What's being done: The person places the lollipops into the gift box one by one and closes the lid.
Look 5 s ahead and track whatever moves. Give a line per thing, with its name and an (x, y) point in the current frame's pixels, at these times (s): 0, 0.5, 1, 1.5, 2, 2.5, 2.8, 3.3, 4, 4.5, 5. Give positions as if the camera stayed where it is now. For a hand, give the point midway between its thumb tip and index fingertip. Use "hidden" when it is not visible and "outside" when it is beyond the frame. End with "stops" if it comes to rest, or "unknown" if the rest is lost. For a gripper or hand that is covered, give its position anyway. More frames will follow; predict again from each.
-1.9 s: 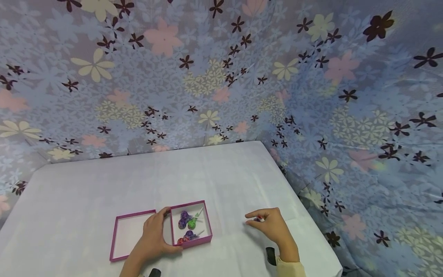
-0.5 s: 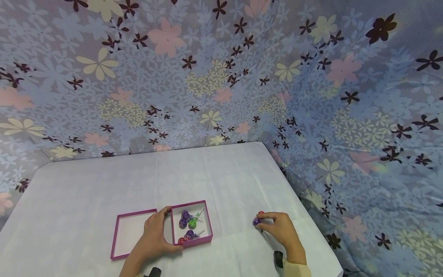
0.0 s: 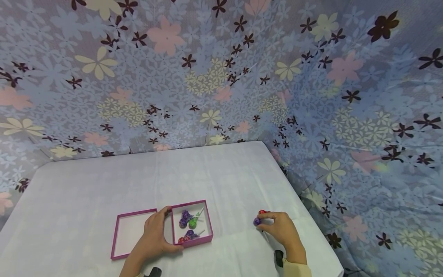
purple lollipop: (257, 222) (256, 222) (250, 217) (223, 208) (212, 205) (199, 210) (190, 216) (185, 223) (186, 230) stops
right hand: (262, 221) (262, 222) (255, 216) (229, 208) (217, 204) (205, 209) (196, 213) (190, 222) (192, 229) stops

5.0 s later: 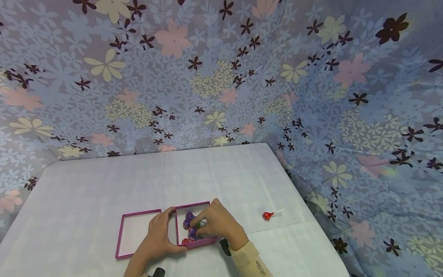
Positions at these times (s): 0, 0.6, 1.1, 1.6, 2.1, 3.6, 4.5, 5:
right hand: (199, 230) (199, 227) (208, 220) (217, 213) (240, 211) (270, 215) stops

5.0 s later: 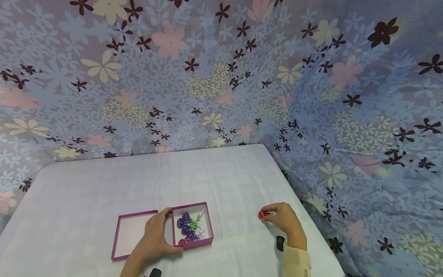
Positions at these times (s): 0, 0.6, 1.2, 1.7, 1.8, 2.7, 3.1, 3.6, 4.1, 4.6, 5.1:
red lollipop: (262, 214) (249, 207) (222, 204) (216, 202) (215, 202) (191, 210) (190, 214) (187, 217) (188, 218) (190, 223) (190, 224)
right hand: (266, 213) (253, 207) (227, 204) (221, 202) (219, 202) (196, 211) (195, 214) (192, 217) (193, 217) (196, 222) (195, 224)

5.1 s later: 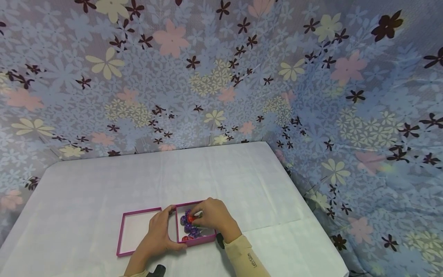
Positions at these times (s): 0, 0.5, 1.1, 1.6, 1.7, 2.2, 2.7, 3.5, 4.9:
pink gift box lid: (139, 232) (139, 232) (139, 232) (139, 232) (139, 232) (139, 232) (138, 230) (139, 230) (150, 216)
left hand: (187, 224) (187, 224) (188, 223) (170, 209) (162, 212) (136, 227) (141, 230) (137, 232) (145, 217)
right hand: (197, 220) (195, 219) (196, 214) (194, 200) (187, 200) (155, 223) (158, 231) (159, 232) (169, 210)

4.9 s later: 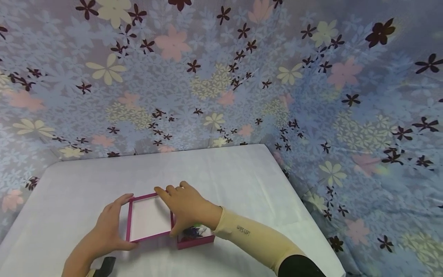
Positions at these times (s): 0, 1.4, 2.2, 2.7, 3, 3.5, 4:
pink gift box lid: (150, 217) (194, 211) (194, 217) (195, 220) stops
left hand: (145, 218) (185, 220) (188, 219) (190, 222) stops
right hand: (170, 211) (216, 197) (221, 214) (215, 217) stops

